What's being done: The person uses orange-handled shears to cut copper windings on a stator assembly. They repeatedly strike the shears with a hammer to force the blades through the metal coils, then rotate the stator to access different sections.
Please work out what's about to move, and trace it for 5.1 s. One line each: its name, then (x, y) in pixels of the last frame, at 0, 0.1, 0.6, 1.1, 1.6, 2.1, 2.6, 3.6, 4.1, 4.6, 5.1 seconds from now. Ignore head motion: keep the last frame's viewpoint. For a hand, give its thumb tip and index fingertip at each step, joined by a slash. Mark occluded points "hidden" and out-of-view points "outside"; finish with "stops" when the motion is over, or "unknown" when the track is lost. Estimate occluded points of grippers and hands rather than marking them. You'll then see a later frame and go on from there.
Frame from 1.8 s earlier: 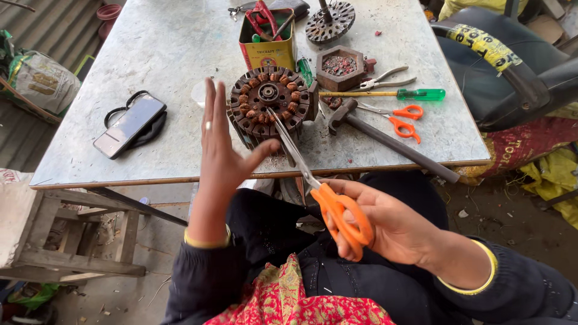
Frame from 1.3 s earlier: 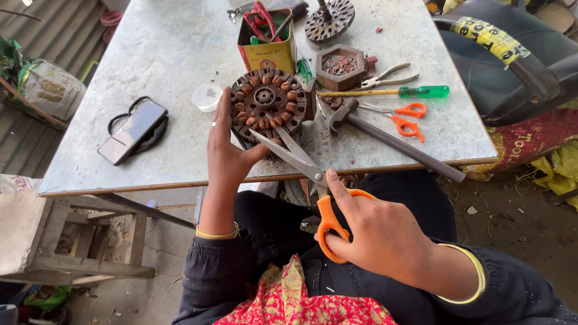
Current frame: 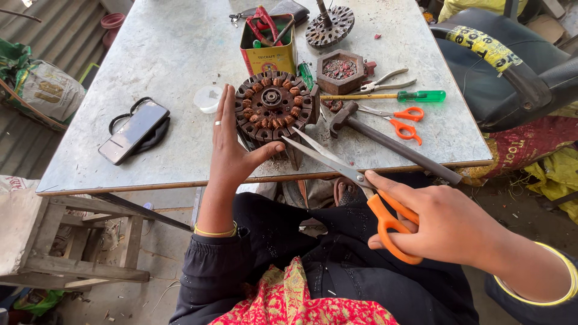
large orange-handled shears: (361, 179) (362, 175) (362, 166) (366, 167) (359, 159) (358, 161) (350, 157) (335, 180) (316, 171) (344, 168) (338, 180)
left hand: (287, 151)/(229, 87) (286, 152)/(231, 81) (279, 154)/(255, 66) (283, 151)/(254, 67) (282, 148)/(251, 66) (284, 145)/(248, 64) (283, 146)/(246, 63) (287, 147)/(244, 65) (286, 146)/(245, 64) (288, 145)/(244, 67) (323, 232)/(295, 148)
right hand: (373, 245)/(371, 173) (370, 241)/(369, 167) (380, 228)/(373, 159) (375, 231)/(373, 159) (376, 222)/(364, 153) (387, 177)/(366, 178) (362, 212)/(348, 153) (351, 235)/(337, 192) (337, 185)/(308, 191) (343, 193)/(349, 184) (371, 217)/(347, 196)

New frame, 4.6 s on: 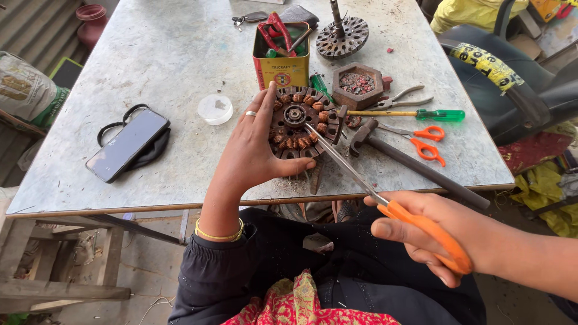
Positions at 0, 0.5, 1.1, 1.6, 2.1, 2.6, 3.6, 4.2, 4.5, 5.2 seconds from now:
large orange-handled shears: (373, 194) (374, 210) (332, 212) (327, 207) (329, 205) (324, 202) (323, 206) (319, 209) (313, 213) (320, 216)
claw hammer: (409, 162) (409, 162) (377, 153) (405, 110) (382, 113) (425, 67) (430, 76) (373, 118) (359, 120) (518, 44)
left hand: (314, 168)/(269, 83) (358, 267)/(344, 181) (386, 261)/(415, 291) (404, 289)/(407, 288) (391, 266)/(408, 284) (386, 261)/(403, 283) (381, 263)/(396, 286) (380, 272)/(387, 287) (380, 278)/(380, 288) (393, 291)/(380, 293)
right hand: (379, 225)/(373, 209) (419, 256)/(380, 226) (398, 171)/(400, 148) (419, 131)/(412, 127) (407, 136)/(397, 97) (440, 111)/(441, 66) (456, 98)/(434, 111) (401, 144)/(393, 107) (386, 144)/(377, 114) (466, 120)/(470, 97)

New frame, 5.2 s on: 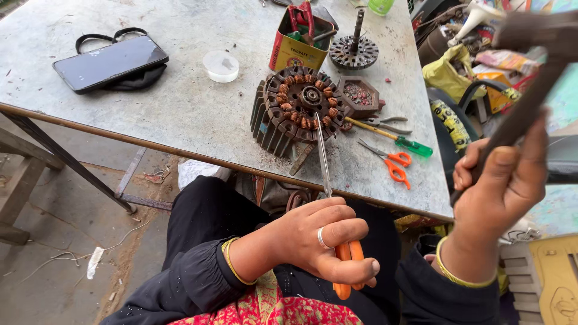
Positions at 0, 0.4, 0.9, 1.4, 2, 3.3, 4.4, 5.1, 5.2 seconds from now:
large orange-handled shears: (329, 194) (336, 195) (340, 193) (339, 203) (347, 199) (365, 212) (382, 202) (376, 198) (372, 195)
claw hammer: (527, 107) (406, 156) (393, 185) stops
left hand: (373, 277)/(375, 269) (375, 293)/(375, 260) (367, 304)/(316, 251) (368, 290)/(403, 265) (315, 169)/(296, 72) (310, 164)/(295, 73) (309, 161)/(298, 70) (310, 159)/(297, 70) (311, 157)/(294, 71)
right hand: (465, 154)/(476, 137) (407, 180)/(415, 153) (384, 192)/(387, 176) (375, 248)/(345, 217) (377, 240)/(334, 217) (383, 263)/(365, 223) (388, 261)/(393, 200) (392, 236)/(374, 201) (403, 220)/(367, 213)

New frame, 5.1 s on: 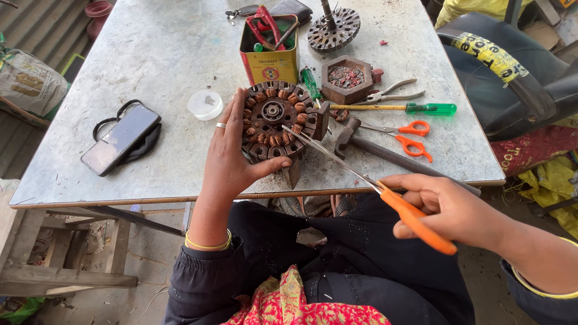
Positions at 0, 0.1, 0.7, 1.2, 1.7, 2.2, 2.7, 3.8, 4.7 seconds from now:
large orange-handled shears: (372, 184) (367, 182) (360, 172) (365, 172) (364, 183) (354, 195) (356, 196) (359, 190) (358, 191)
left hand: (291, 166)/(239, 91) (292, 164)/(236, 93) (289, 170)/(243, 92) (288, 165)/(236, 81) (290, 166)/(242, 82) (285, 167)/(247, 84) (281, 170)/(249, 84) (285, 171)/(242, 82) (281, 173)/(251, 88)
right hand: (395, 224)/(375, 185) (403, 203)/(373, 200) (383, 236)/(384, 170) (393, 232)/(378, 178) (374, 249)/(378, 202) (360, 257)/(362, 224) (372, 259)/(367, 228) (399, 225)/(361, 223) (382, 238)/(357, 208)

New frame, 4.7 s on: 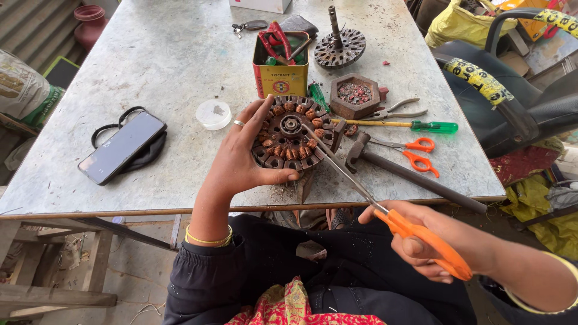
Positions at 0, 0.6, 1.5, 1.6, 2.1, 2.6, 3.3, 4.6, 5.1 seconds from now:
large orange-handled shears: (373, 201) (366, 202) (345, 211) (346, 211) (345, 210) (348, 220) (339, 225) (312, 222) (302, 226)
claw hammer: (406, 174) (406, 174) (406, 174) (406, 174) (406, 174) (406, 174) (406, 163) (470, 111) (388, 135)
left hand: (297, 182)/(270, 98) (294, 180)/(267, 93) (294, 181)/(267, 97) (292, 182)/(265, 99) outside/(405, 270) (388, 311)/(412, 287) (407, 309)/(412, 320) (364, 301)/(383, 322) (352, 300)/outside
right hand: (401, 246)/(369, 217) (389, 252)/(367, 221) (370, 234)/(333, 246) (372, 232)/(337, 245) (368, 254)/(342, 265) (412, 281)/(371, 242) (400, 166)/(405, 148) (448, 132)/(496, 93) (373, 148)/(385, 117)

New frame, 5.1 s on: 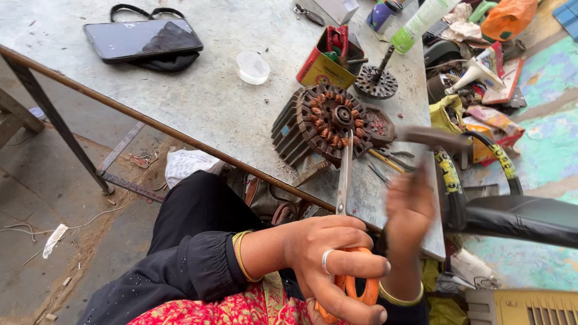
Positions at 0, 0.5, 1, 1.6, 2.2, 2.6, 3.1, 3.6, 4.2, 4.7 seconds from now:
large orange-handled shears: (341, 210) (350, 215) (343, 215) (360, 212) (363, 217) (363, 217) (355, 214) (347, 214) (344, 213) (341, 213)
claw hammer: (419, 176) (392, 171) (436, 178) (522, 195) (403, 177) (428, 181) (410, 180) (403, 173) (501, 189) (462, 180)
left hand: (359, 293)/(378, 319) (355, 314)/(372, 314) (328, 277)/(341, 261) (336, 299)/(343, 256) (340, 322)/(351, 302) (334, 314)/(345, 291) outside/(330, 292) outside/(317, 280) outside/(311, 275) outside/(308, 274)
right hand: (400, 180)/(423, 161) (380, 178)/(398, 152) (413, 184)/(446, 163) (478, 193)/(531, 181) (377, 188)/(410, 155) (409, 185)/(438, 161) (388, 186)/(418, 162) (385, 188)/(407, 153) (455, 189)/(510, 176) (421, 184)/(473, 164)

